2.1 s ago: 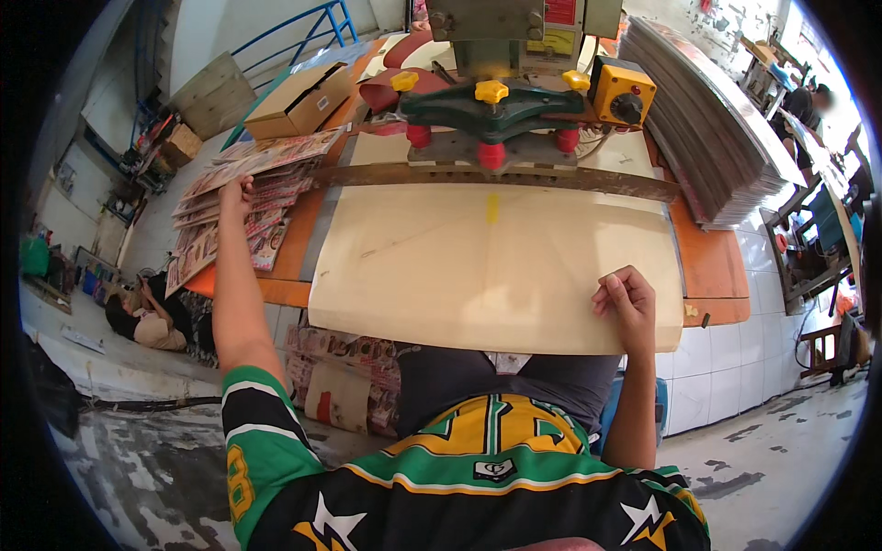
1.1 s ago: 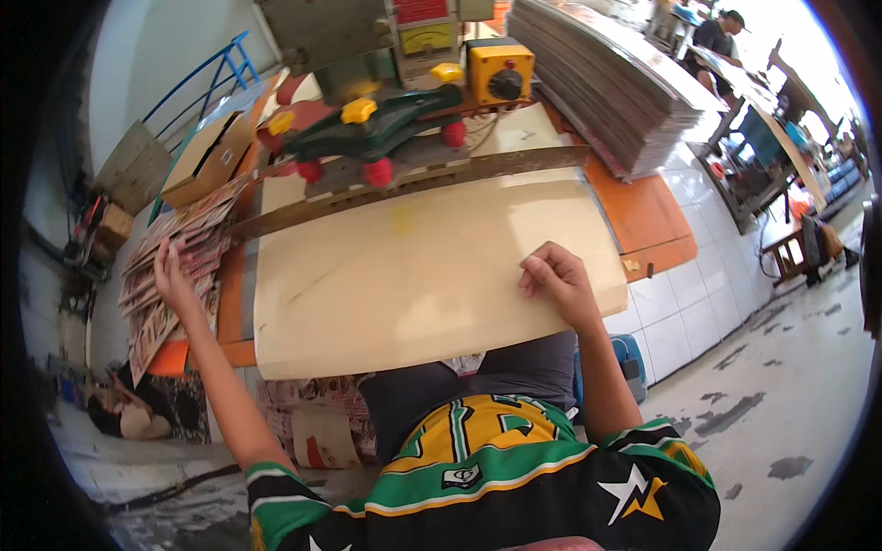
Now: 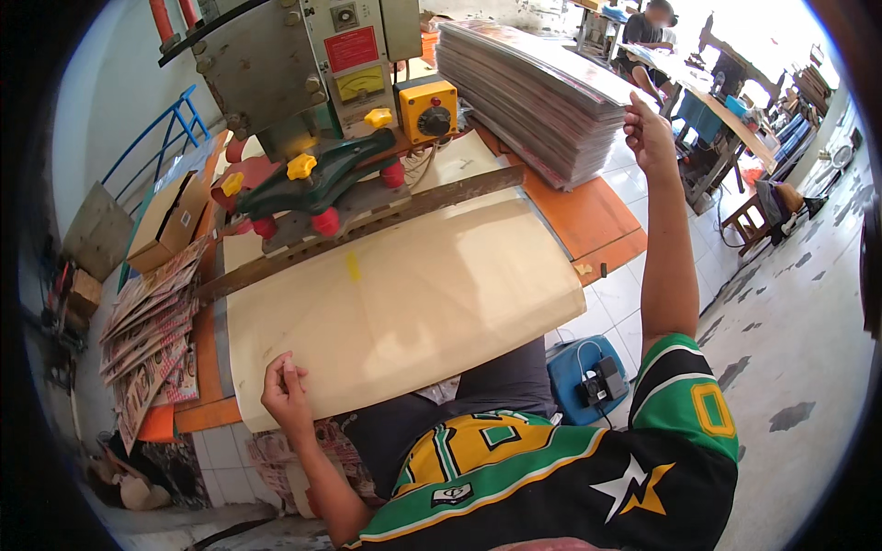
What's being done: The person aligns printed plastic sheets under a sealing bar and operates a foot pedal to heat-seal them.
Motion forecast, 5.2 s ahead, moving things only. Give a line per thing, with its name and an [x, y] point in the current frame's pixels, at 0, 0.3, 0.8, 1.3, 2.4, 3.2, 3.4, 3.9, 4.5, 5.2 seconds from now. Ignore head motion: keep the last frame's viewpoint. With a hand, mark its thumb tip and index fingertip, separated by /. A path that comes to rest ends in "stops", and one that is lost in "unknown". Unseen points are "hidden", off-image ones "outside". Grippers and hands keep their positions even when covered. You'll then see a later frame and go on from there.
printed plastic sheet: [551, 54] [551, 50] [562, 43] [603, 101] [451, 283] [426, 321] [422, 323] [426, 333] [432, 335] [398, 314]
left hand: [288, 363]/[290, 356] [288, 363]/[291, 355] [289, 362]/[291, 355] [289, 361]/[292, 355] [243, 390]/[271, 362] [240, 398]/[242, 388] [232, 399]/[229, 382] [227, 389]/[226, 370] [225, 381]/[227, 375] [221, 374]/[221, 374]
right hand: [632, 94]/[629, 107] [634, 73]/[631, 83] [643, 81]/[635, 82] [736, 191]/[731, 181] [653, 230]/[635, 219] [581, 228]/[554, 207] [569, 222]/[549, 210] [569, 224]/[551, 215] [573, 227]/[556, 223] [546, 250]/[545, 248]

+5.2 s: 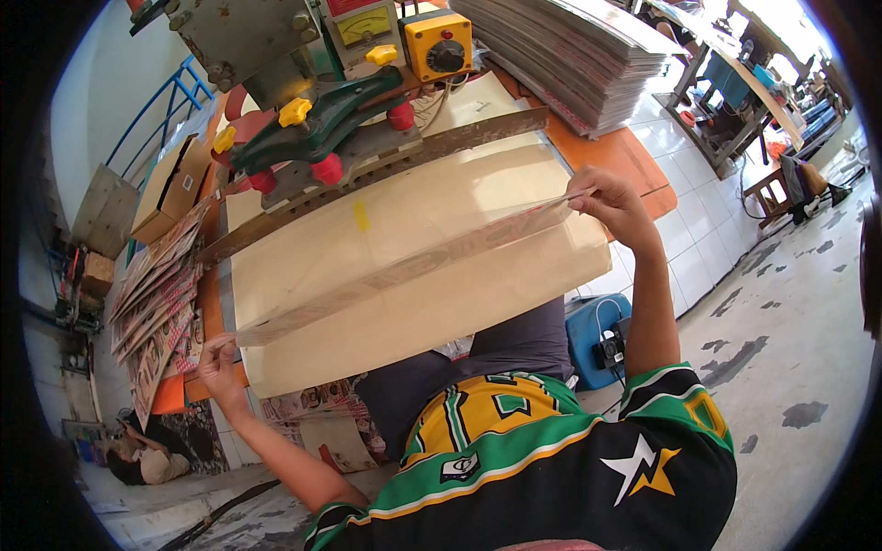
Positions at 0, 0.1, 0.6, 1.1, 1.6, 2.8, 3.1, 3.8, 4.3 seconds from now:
printed plastic sheet: [411, 267] [409, 265] [403, 246] [390, 217] [390, 220] [380, 223] [383, 223] stops
left hand: [227, 341]/[228, 340] [236, 338]/[238, 339] [255, 307]/[248, 292] [248, 279]/[250, 264] stops
right hand: [573, 202]/[572, 200] [570, 205]/[568, 204] [540, 187]/[544, 176] [524, 162]/[521, 158] stops

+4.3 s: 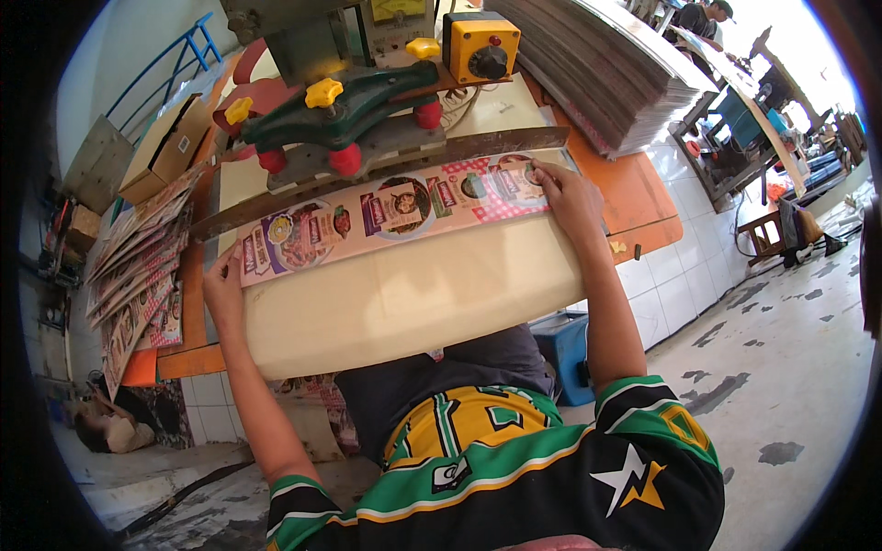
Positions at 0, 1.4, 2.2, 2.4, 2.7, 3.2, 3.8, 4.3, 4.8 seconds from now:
left hand: [237, 249]/[236, 243] [250, 291]/[242, 270] stops
right hand: [540, 174]/[540, 165] [548, 190]/[544, 178] stops

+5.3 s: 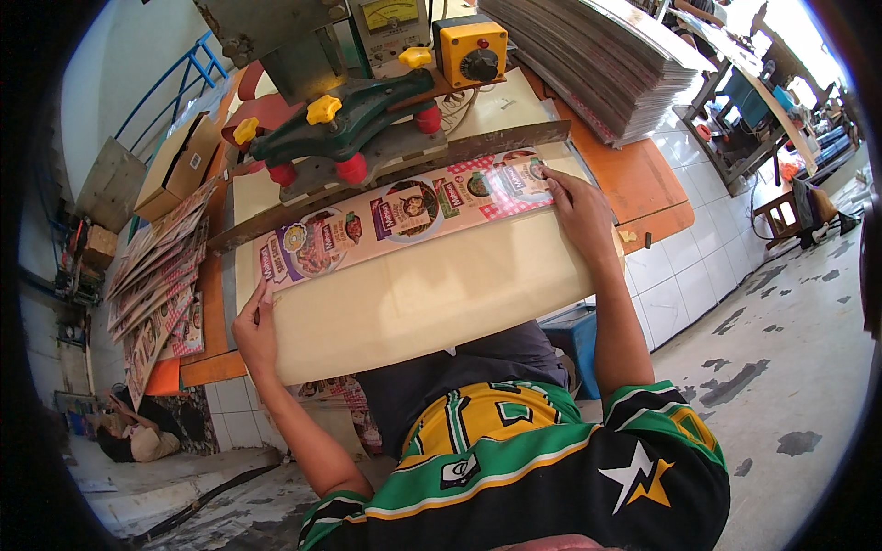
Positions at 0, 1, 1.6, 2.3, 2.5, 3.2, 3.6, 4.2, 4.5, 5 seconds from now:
left hand: [266, 296]/[259, 279] [265, 298]/[259, 278] [267, 298]/[257, 281] [282, 293]/[267, 266] [283, 293]/[268, 266] [281, 294]/[266, 266] [279, 291]/[257, 269] [278, 296]/[252, 269] [278, 294]/[250, 267] [235, 305]/[221, 281]

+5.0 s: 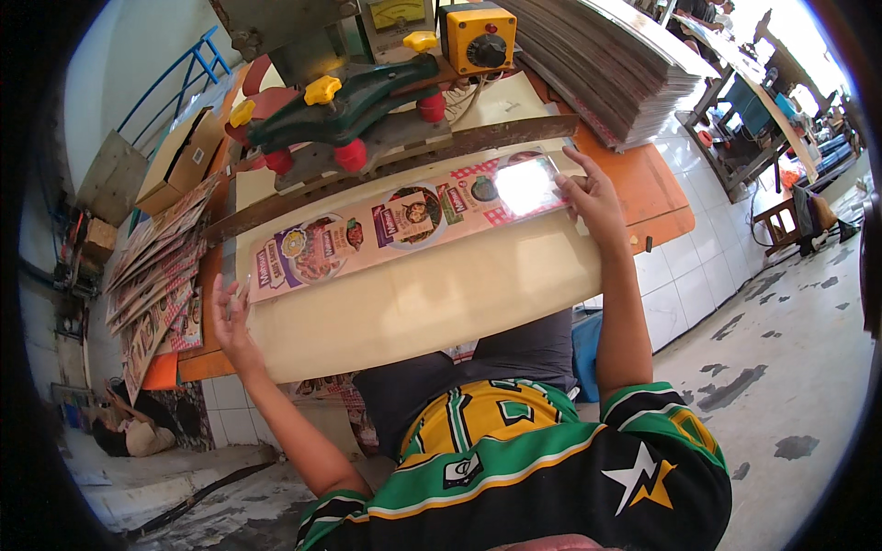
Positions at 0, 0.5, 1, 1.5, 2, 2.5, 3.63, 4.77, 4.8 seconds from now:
printed plastic sheet: [404, 222] [394, 219] [392, 236] [390, 239] [392, 242] [394, 245] stops
left hand: [233, 300]/[220, 276] [213, 310]/[210, 290] [226, 314]/[222, 301] stops
right hand: [560, 179]/[566, 153] [561, 187]/[569, 145] [558, 190]/[555, 163] [557, 190]/[557, 177] [557, 188]/[559, 185] [558, 188]/[559, 189] [556, 192]/[548, 190] [553, 190]/[542, 183] [552, 190]/[542, 183]

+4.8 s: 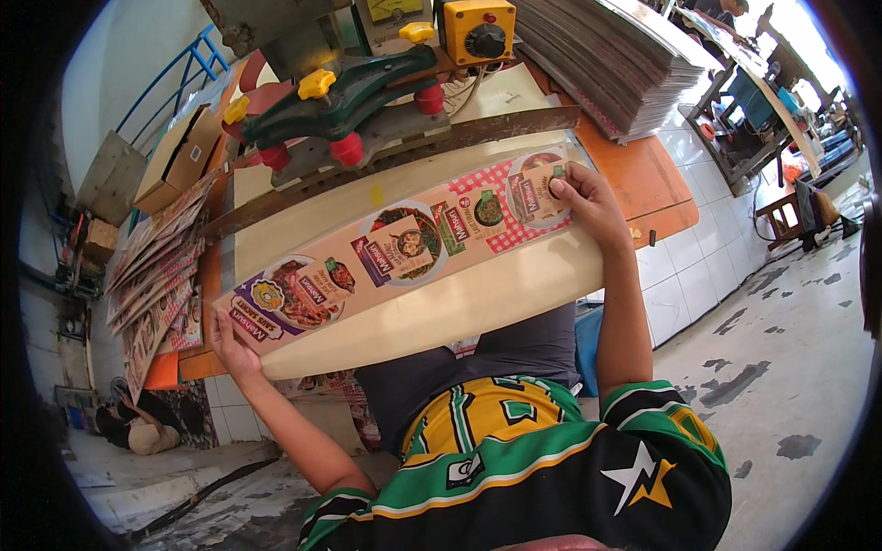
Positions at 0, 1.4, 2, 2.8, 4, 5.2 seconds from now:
printed plastic sheet: [398, 245] [374, 237] [316, 281] [329, 289] [321, 288] [316, 295]
left hand: [220, 313]/[224, 305] [184, 308]/[189, 301] [281, 309]/[263, 284] [482, 238]/[467, 229] [498, 234]/[474, 224] [484, 256]/[464, 248]
right hand: [555, 183]/[544, 176] [547, 197]/[538, 189] [484, 247]/[487, 244] [488, 257]/[481, 249] [495, 255]/[488, 247] [489, 257]/[477, 248]

